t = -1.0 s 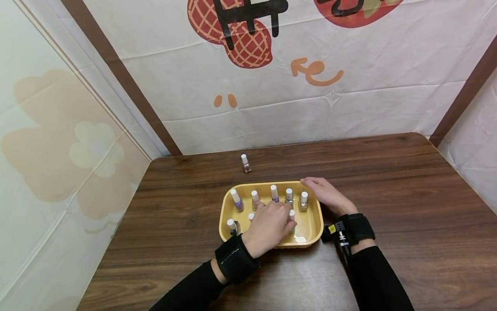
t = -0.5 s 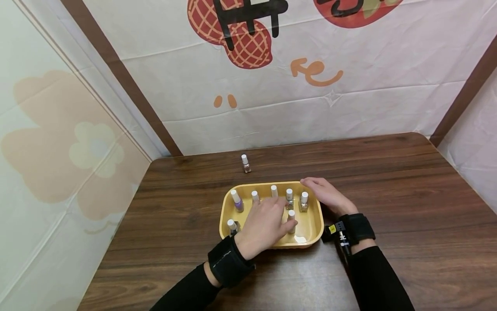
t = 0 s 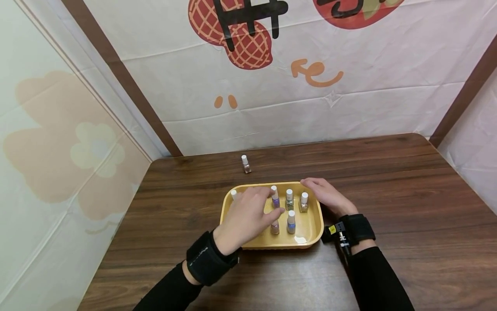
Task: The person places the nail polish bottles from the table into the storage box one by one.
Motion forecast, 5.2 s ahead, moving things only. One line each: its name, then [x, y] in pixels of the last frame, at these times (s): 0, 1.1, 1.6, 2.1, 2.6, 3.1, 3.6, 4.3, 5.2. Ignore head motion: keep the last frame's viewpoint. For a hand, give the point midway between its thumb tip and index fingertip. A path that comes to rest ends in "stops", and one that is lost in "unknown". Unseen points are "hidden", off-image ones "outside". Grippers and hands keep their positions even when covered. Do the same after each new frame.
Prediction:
clear pinkish nail polish bottle with white cap: [246, 164] [246, 164] [246, 163] [247, 164] [244, 164] [242, 164] [250, 162] [266, 168] [293, 184]
left hand: [268, 204] [232, 161] [235, 159] [235, 159] [232, 160] [231, 160] [237, 159] [255, 165] [281, 182]

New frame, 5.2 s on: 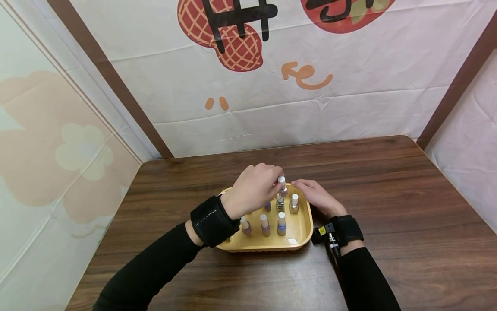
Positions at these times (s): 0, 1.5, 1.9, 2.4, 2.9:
clear pinkish nail polish bottle with white cap: [283, 186] [299, 214] [300, 219] [300, 223] [300, 224]
left hand: [271, 184] [286, 210] [287, 213] [288, 216] [289, 217]

